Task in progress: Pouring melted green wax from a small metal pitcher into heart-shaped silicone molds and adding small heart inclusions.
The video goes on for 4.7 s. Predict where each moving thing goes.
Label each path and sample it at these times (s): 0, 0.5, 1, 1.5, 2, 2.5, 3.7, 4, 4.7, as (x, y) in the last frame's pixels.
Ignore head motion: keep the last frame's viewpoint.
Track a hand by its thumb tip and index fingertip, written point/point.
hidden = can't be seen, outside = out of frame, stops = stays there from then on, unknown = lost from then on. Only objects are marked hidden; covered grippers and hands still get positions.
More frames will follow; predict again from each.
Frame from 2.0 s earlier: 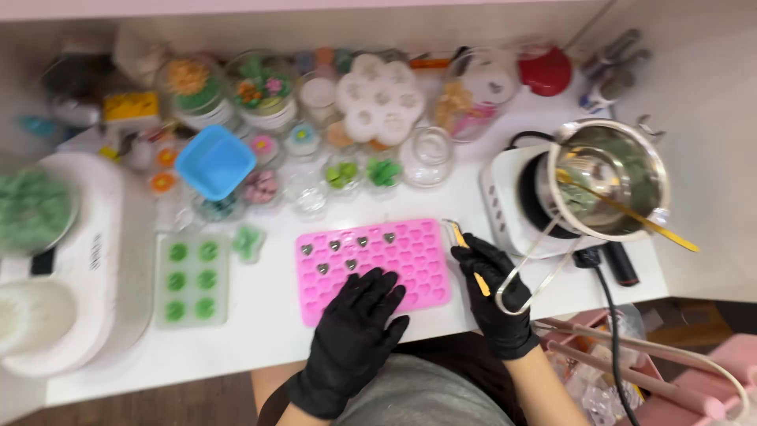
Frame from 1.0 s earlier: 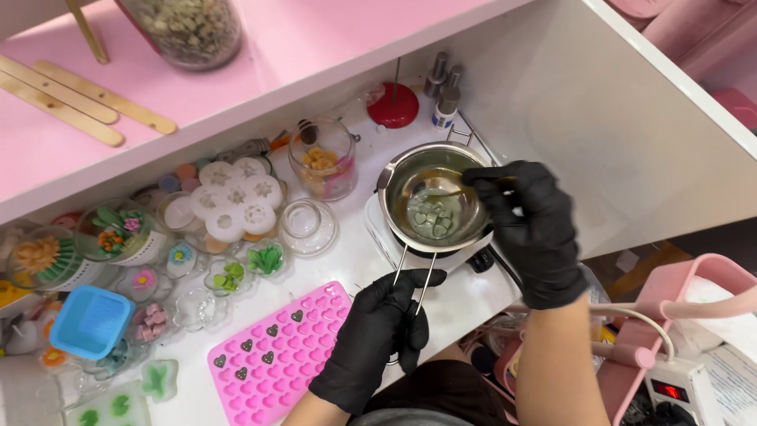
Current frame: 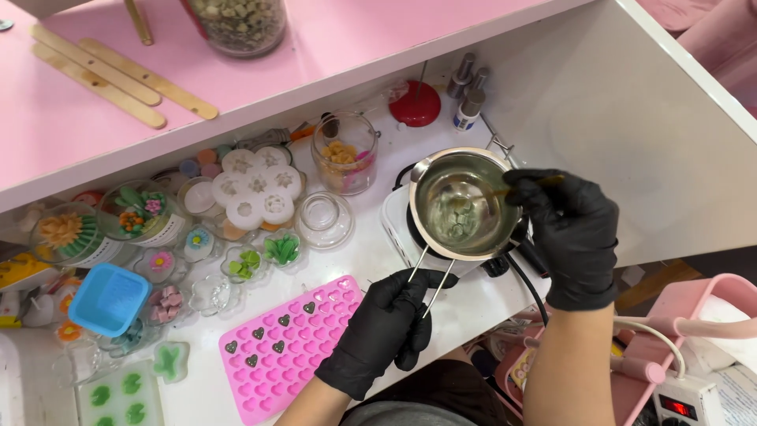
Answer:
steel melting pot with wire handle: (466, 205) (484, 188) (484, 188) (484, 188) (484, 188) (484, 188) (484, 205) (480, 197) (491, 199)
long gold spoon: (503, 191) (539, 198) (538, 205) stops
digital probe thermometer: (529, 254) (529, 254) (541, 245) (554, 285) (426, 261) (425, 249) (594, 186) (667, 202) (665, 193)
left hand: (421, 279)/(453, 285) (396, 282)/(429, 269) (368, 294)/(376, 262) (464, 327)/(452, 240) (395, 268)/(408, 231) (397, 249)/(410, 218) (439, 275)/(431, 254) (450, 294)/(453, 282) (459, 300)/(458, 287)
right hand: (524, 191)/(519, 180) (561, 190)/(559, 176) (540, 265)/(551, 253) (617, 333)/(634, 304) (445, 253)/(453, 195) (471, 232)/(478, 181) (668, 201)/(658, 164) (742, 209)/(727, 173) (730, 174)/(718, 151)

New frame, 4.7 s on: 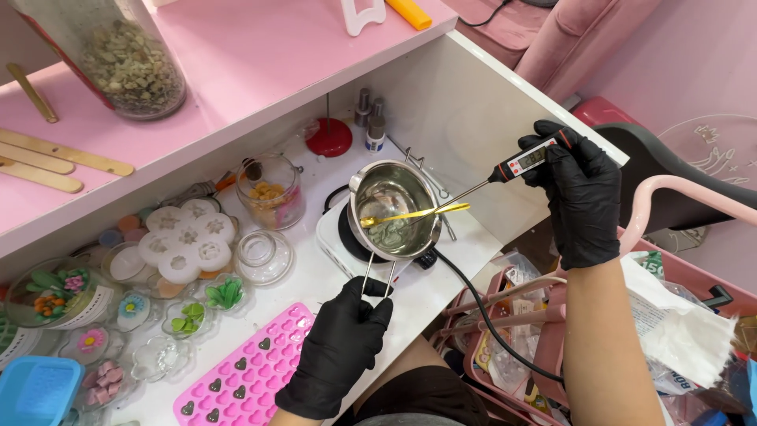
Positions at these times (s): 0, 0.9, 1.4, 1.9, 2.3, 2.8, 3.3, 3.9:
steel melting pot with wire handle: (394, 211) (394, 209) (394, 209) (394, 209) (394, 209) (392, 209) (380, 212) (374, 198)
digital probe thermometer: (504, 173) (503, 175) (500, 175) (501, 176) (501, 177) (505, 177) (502, 164) (518, 166)
left hand: (390, 307)/(388, 296) (389, 309)/(388, 291) (389, 309)/(388, 292) (389, 307)/(388, 290) (389, 307)/(388, 291) (390, 303)/(392, 287) (353, 299)/(373, 277) (271, 389)/(313, 379)
right hand: (554, 144)/(543, 128) (554, 148)/(544, 131) (553, 147)/(541, 134) (555, 148)/(542, 136) (554, 152)/(542, 137) (561, 147)/(552, 131) (515, 162)/(547, 115) (535, 152)/(552, 132)

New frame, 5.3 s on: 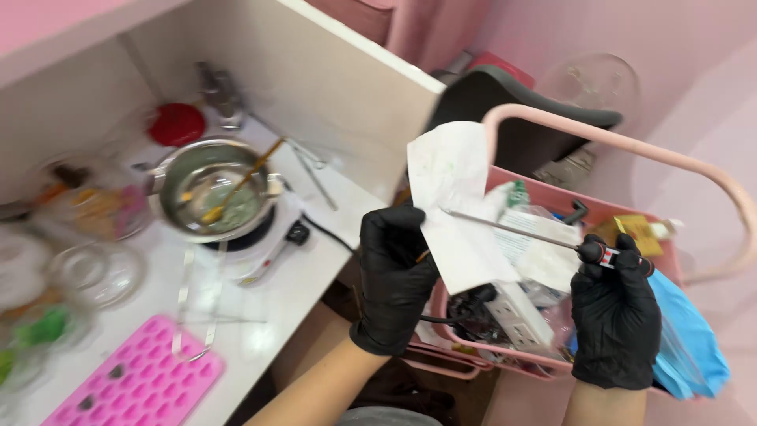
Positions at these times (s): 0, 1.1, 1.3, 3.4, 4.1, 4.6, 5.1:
long gold spoon: (244, 181) (244, 181) (244, 181) hidden hidden (216, 165) (287, 143)
digital probe thermometer: (585, 250) (366, 184) (362, 188) (335, 208) stops
white paper tissue: (459, 207) (7, 415) outside (22, 273) stops
left hand: (446, 250)/(424, 222) outside outside outside outside outside outside
right hand: (632, 261)/(623, 249) (386, 206)/(375, 181) (389, 211)/(364, 190) unknown

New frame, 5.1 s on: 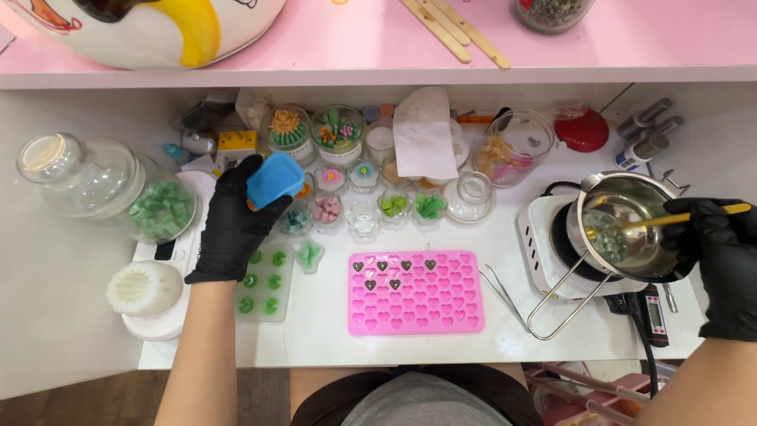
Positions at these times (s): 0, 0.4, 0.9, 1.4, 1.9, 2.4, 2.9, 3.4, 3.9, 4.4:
steel melting pot with wire handle: (636, 227) (636, 227) (636, 227) (619, 233) (616, 231) (612, 231) (613, 227) stops
long gold spoon: (668, 220) (652, 223) (662, 238) (677, 257) (669, 257) (644, 259) (644, 257) (660, 252) (650, 248) (669, 255)
left hand: (286, 199)/(256, 159) (297, 217)/(257, 160) (436, 251)/(445, 223) (578, 308)/(603, 320) stops
right hand: (704, 205)/(676, 212) (688, 200)/(671, 205) (711, 222)/(693, 223) (730, 258)/(713, 256) (709, 263)/(703, 256) (664, 273)/(671, 259) (673, 274)/(673, 257) (703, 273)/(688, 249) (698, 275)/(680, 246) (711, 260)/(696, 256)

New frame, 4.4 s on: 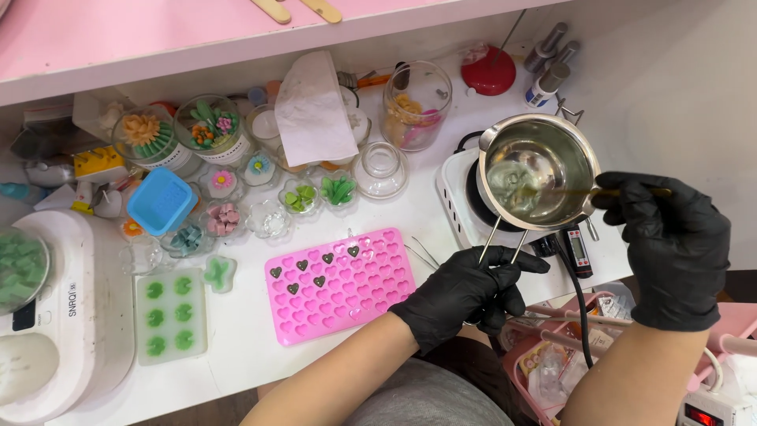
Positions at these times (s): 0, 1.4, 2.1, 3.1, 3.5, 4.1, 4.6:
steel melting pot with wire handle: (538, 172) (470, 197) (322, 238) (303, 244) (295, 242) (283, 231) (282, 233)
long gold spoon: (594, 191) (528, 201) (399, 237) (403, 246) (427, 244) (445, 234) (448, 234)
left hand: (514, 271)/(539, 270) (438, 307)/(464, 304) (318, 361)/(342, 339) (313, 356)/(334, 333) (310, 352)/(331, 327) (305, 347)/(324, 320) (303, 350)/(321, 321)
right hand: (631, 189)/(618, 187) (576, 196)/(563, 188) (436, 230)/(427, 223) (442, 233)/(426, 232) (469, 234)/(452, 231) (486, 232)/(469, 227) (487, 236)/(471, 230)

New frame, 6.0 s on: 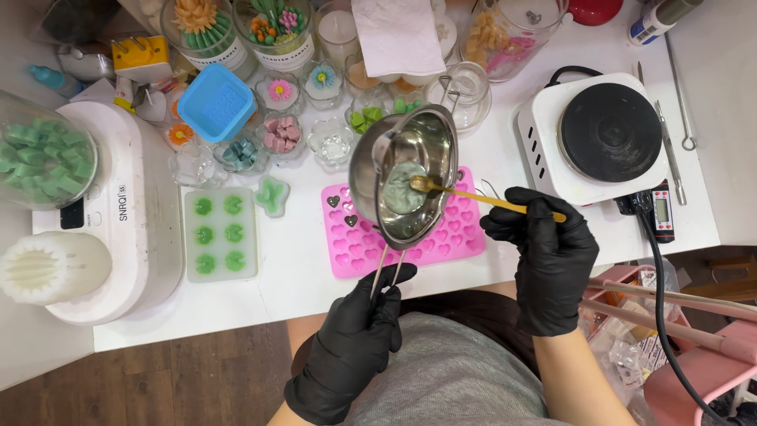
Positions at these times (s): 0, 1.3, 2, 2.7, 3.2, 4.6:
steel melting pot with wire handle: (406, 176) (383, 172) (396, 175) (392, 175) (370, 169) (351, 161)
long gold spoon: (488, 200) (523, 192) (503, 185) (490, 198) (517, 192) (503, 212)
left hand: (398, 296)/(413, 270) (377, 293)/(394, 267) (391, 294)/(405, 267) (390, 294)/(401, 264) (372, 289)/(385, 262) (361, 284)/(374, 256)
right hand: (544, 209)/(525, 197) (574, 202)/(556, 191) (559, 190)/(537, 182) (543, 199)/(519, 192) (569, 198)/(548, 191) (551, 216)/(540, 207)

